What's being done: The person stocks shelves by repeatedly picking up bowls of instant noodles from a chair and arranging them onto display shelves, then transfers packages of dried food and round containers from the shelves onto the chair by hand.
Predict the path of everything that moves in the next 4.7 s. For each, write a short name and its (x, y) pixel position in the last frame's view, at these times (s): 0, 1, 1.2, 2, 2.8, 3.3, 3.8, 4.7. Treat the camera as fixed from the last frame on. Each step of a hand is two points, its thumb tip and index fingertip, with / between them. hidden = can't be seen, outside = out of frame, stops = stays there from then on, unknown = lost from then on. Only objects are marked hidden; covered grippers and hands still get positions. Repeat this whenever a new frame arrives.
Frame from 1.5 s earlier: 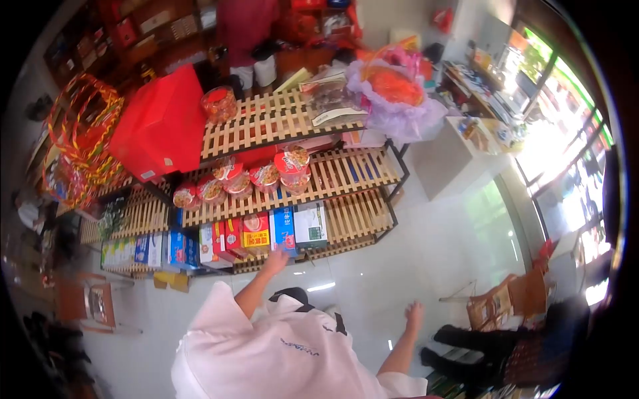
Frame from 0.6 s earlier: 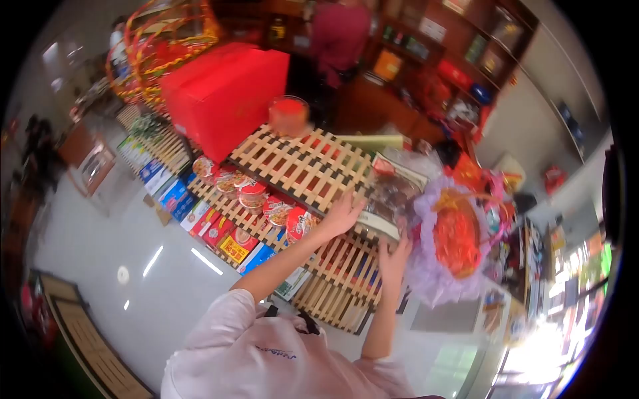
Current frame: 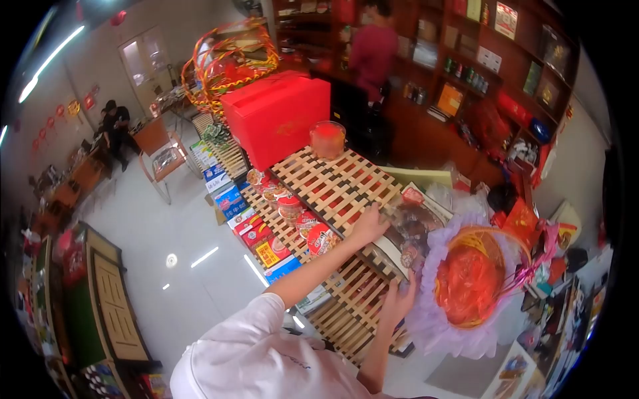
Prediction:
clear packet of dark dried food with cream edges: (411, 231) (302, 251) (226, 253) (137, 296) (122, 243) (123, 218) (141, 190) (158, 151)
left hand: (389, 221)/(378, 205) (258, 250)/(256, 242) (187, 262)/(194, 262) (128, 309)/(136, 306) (111, 247)/(120, 250) (110, 224)/(118, 229) (129, 187)/(134, 191) (154, 151)/(158, 151)
right hand: (395, 282)/(413, 269) (292, 287)/(307, 275) (223, 286)/(230, 270) (150, 276)/(152, 278) (132, 226)/(131, 233) (125, 211)/(126, 213) (143, 182)/(148, 181) (148, 149)/(152, 151)

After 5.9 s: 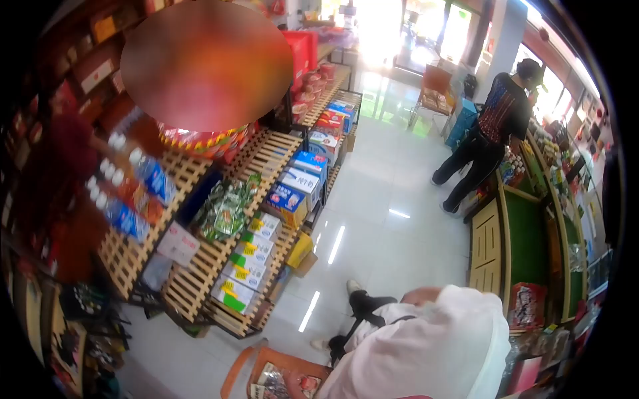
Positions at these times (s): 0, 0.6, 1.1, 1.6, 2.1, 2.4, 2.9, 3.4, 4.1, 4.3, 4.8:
round clear container with red label: hidden hidden hidden hidden hidden hidden (299, 40) (299, 40) (302, 38) (325, 25) (393, 88)
left hand: (295, 370)/(294, 370) (340, 277)/(336, 277) (359, 225)/(356, 226) (335, 200)/(335, 204) (366, 149)/(363, 153) (364, 124)/(360, 126) (349, 88)/(347, 89) (307, 44)/(302, 46) (305, 44)/(298, 46) (329, 29)/(322, 32) (397, 91)/(394, 101)
right hand: (401, 307)/(399, 309) (409, 275)/(407, 276) (419, 260)/(419, 261) (417, 205)/(418, 205) (417, 171)/(418, 174) (415, 139)/(414, 143) (379, 90)/(377, 95) (304, 40)/(299, 44) (306, 37)/(301, 38) (325, 27)/(319, 27) (385, 83)/(380, 85)

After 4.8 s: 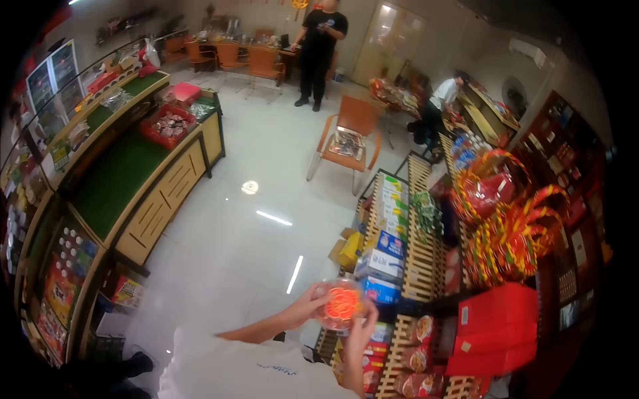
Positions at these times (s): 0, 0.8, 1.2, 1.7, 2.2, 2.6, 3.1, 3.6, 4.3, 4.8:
round clear container with red label: (340, 304) (317, 187) (347, 167) (352, 126) (353, 126) (353, 128) (348, 134) hidden hidden hidden
left hand: (333, 297)/(333, 287) (313, 181)/(304, 186) (343, 167)/(338, 169) (348, 124)/(346, 128) (348, 128)/(343, 130) (350, 131)/(345, 131) (342, 134)/(341, 136) (309, 163)/(306, 167) (332, 223)/(331, 227) (315, 248)/(314, 253)
right hand: (358, 314)/(368, 304) (329, 186)/(320, 189) (358, 168)/(353, 169) (360, 129)/(357, 133) (356, 127)/(354, 131) (355, 131)/(356, 134) (353, 138)/(354, 140) (329, 134)/(328, 136) (282, 174)/(280, 178) (233, 208)/(233, 211)

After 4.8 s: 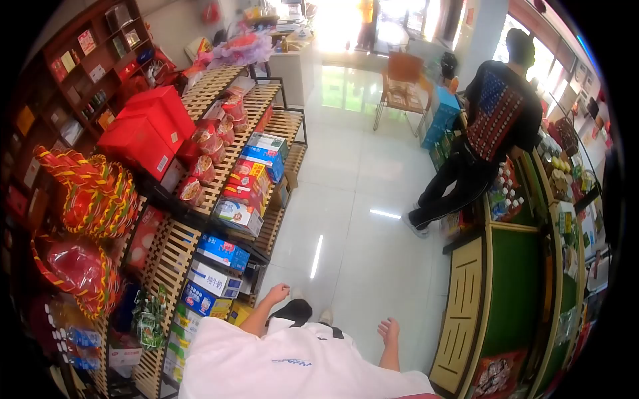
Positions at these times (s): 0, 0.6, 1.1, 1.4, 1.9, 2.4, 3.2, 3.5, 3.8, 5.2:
round clear container with red label: hidden hidden (170, 113) (170, 113) (170, 113) (169, 113) (244, 82) (261, 98) (242, 131) (204, 363)
left hand: (289, 290)/(289, 288) (277, 217)/(278, 220) (263, 169)/(264, 170) (259, 131)/(259, 133) (214, 95)/(211, 95) (173, 107)/(166, 117) (234, 77)/(234, 81) (253, 88)/(249, 93) (231, 121)/(228, 128) (200, 374)/(211, 380)
right hand: (390, 321)/(388, 321) (351, 257)/(353, 260) (315, 157)/(315, 161) (295, 123)/(295, 128) (224, 74)/(222, 78) (179, 101)/(176, 100) (254, 68)/(255, 65) (266, 85)/(266, 89) (242, 115)/(238, 120) (186, 364)/(189, 366)

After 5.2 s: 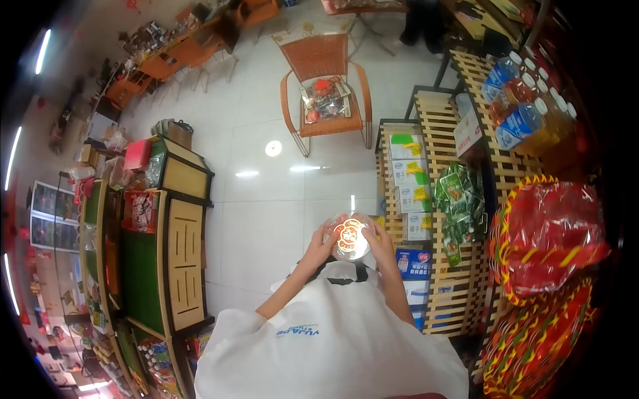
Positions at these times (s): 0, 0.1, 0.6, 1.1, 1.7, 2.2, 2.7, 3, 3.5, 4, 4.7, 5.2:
round clear container with red label: (350, 236) (351, 223) (339, 140) (326, 92) (321, 94) (323, 90) (314, 92) (315, 101) (332, 161) (268, 247) (330, 339) (323, 385)
left hand: (338, 232)/(333, 220) (340, 217)/(336, 208) (319, 126)/(316, 126) (315, 82)/(307, 83) (315, 78)/(313, 79) (315, 79)/(312, 82) (303, 85)/(304, 88) (307, 78)/(313, 83) (337, 143)/(339, 149) (273, 255)/(278, 258) (345, 350)/(345, 345) outside
right hand: (365, 230)/(367, 221) (365, 215)/(369, 208) (345, 129)/(350, 126) (326, 80)/(330, 80) (328, 91)/(332, 89) (325, 79)/(328, 81) (314, 78)/(317, 81) (319, 94)/(321, 98) (333, 162)/(341, 157) (247, 252)/(260, 258) (312, 358)/(317, 350) (307, 397)/(310, 392)

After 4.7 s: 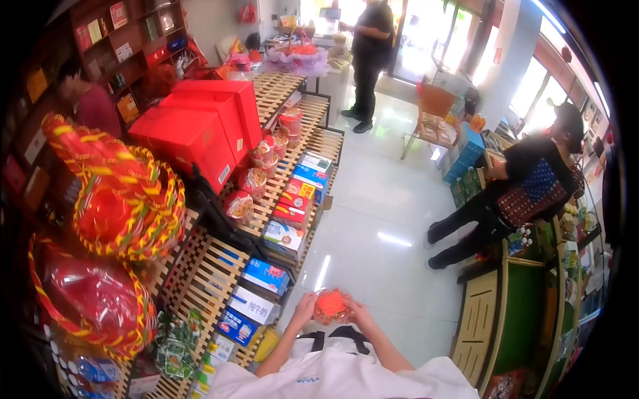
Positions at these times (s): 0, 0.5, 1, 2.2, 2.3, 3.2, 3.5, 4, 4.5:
round clear container with red label: (330, 305) (354, 243) (367, 158) (256, 91) (253, 90) (252, 88) (252, 88) hidden hidden
left hand: (316, 297)/(317, 296) (350, 225)/(345, 225) (361, 141)/(355, 142) (265, 80)/(255, 82) (263, 79)/(253, 81) (352, 101)/(351, 98) (346, 181)/(339, 190) (381, 247)/(381, 253) (385, 308)/(386, 309)
right hand: (348, 303)/(343, 305) (372, 234)/(370, 237) (384, 149)/(385, 146) (280, 76)/(277, 73) (280, 76)/(276, 73) (361, 131)/(364, 135) (342, 158)/(344, 161) (344, 229)/(342, 231) (308, 305)/(308, 301)

